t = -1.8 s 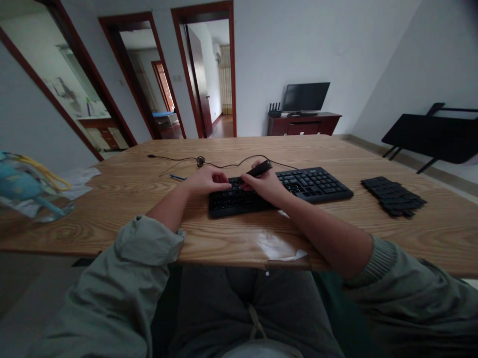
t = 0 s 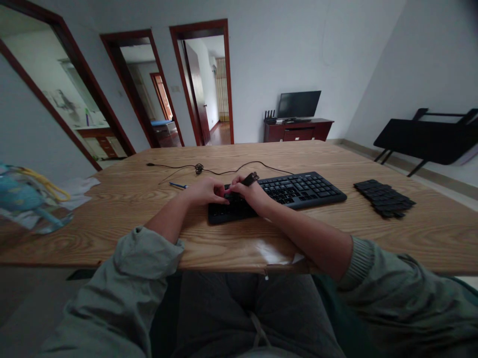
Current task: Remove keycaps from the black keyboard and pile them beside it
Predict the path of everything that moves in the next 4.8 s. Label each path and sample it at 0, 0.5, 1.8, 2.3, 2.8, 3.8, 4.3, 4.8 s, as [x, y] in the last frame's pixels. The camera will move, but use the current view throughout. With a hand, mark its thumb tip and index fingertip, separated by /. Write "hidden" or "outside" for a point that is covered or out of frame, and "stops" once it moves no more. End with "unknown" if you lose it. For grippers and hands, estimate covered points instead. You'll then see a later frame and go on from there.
black utility knife: [247, 182] [243, 179] [229, 173] [217, 178] [237, 175] [365, 194] [434, 204] [428, 201]
left hand: [229, 204]/[222, 200] [218, 188]/[215, 190] [220, 185]/[220, 188] [218, 185]/[218, 188] [215, 183]/[214, 187] [213, 183]/[210, 185] stops
right hand: [232, 188]/[234, 190] [225, 183]/[230, 191] [216, 181]/[220, 188] [211, 186]/[212, 190] [230, 184]/[238, 186] unknown

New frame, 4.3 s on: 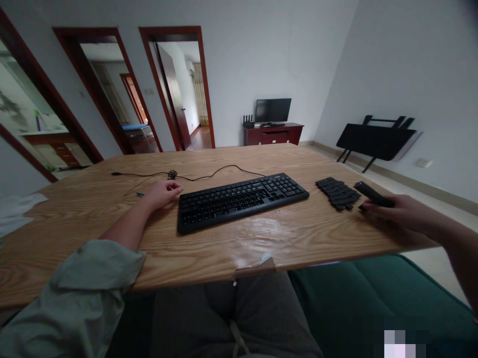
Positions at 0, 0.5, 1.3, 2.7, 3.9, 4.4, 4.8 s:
black utility knife: [374, 195] [371, 192] hidden [369, 198] [368, 200] [366, 203] [363, 205]

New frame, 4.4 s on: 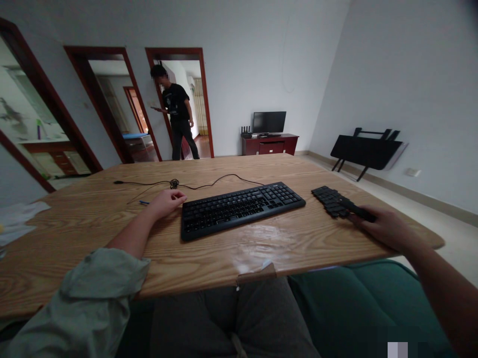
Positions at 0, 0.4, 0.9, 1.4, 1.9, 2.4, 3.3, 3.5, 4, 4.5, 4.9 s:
black utility knife: [358, 211] [356, 213] [353, 217] [359, 177] [213, 192] [213, 195] [214, 191] [213, 193] [213, 197] [212, 190] [207, 189]
left hand: [189, 199]/[185, 202] [189, 199]/[185, 202] [190, 199]/[185, 202] [187, 199]/[185, 203] [191, 201]/[190, 205] [191, 202]/[190, 206] [197, 209]/[196, 205] [196, 210]/[196, 205] [196, 219]/[197, 216] [195, 218]/[194, 219] [183, 206]/[187, 200]
right hand: [350, 217]/[349, 216] [347, 218]/[346, 215] [343, 222]/[349, 218] [329, 183]/[324, 187] [192, 198]/[203, 208] [194, 204]/[202, 209] [194, 201]/[204, 208] [192, 204]/[200, 208] [198, 210]/[201, 213] [196, 191]/[198, 199] [194, 194]/[198, 200]

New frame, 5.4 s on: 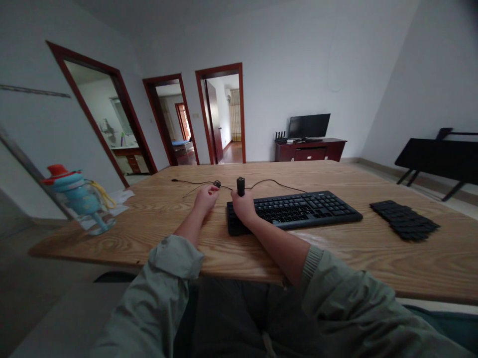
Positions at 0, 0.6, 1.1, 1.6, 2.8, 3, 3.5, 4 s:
black utility knife: [240, 188] [236, 190] [245, 187] [250, 208] [264, 196] [311, 183] outside [465, 243]
right hand: [233, 192]/[237, 199] [229, 195]/[230, 203] [236, 191]/[240, 198] [250, 212]/[245, 207] [267, 203]/[266, 201] [308, 191]/[307, 185] [467, 246]/outside [449, 249]/[442, 241]

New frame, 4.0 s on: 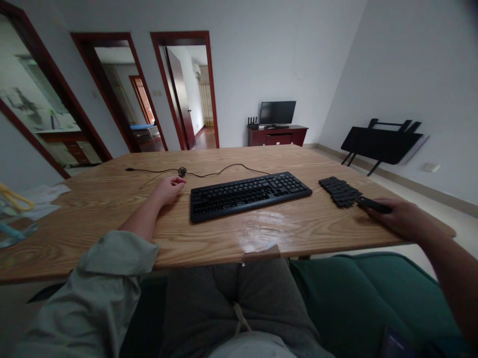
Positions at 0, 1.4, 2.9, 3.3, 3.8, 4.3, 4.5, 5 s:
black utility knife: [374, 206] hidden [220, 182] [214, 175] [203, 176] [185, 191] [209, 171] [237, 160]
left hand: [184, 185]/[185, 185] [203, 188]/[205, 188] [204, 204]/[203, 202] [202, 204]/[201, 205] [198, 206]/[200, 207] [187, 192]/[188, 194] [191, 190]/[192, 190] [216, 189]/[217, 185]

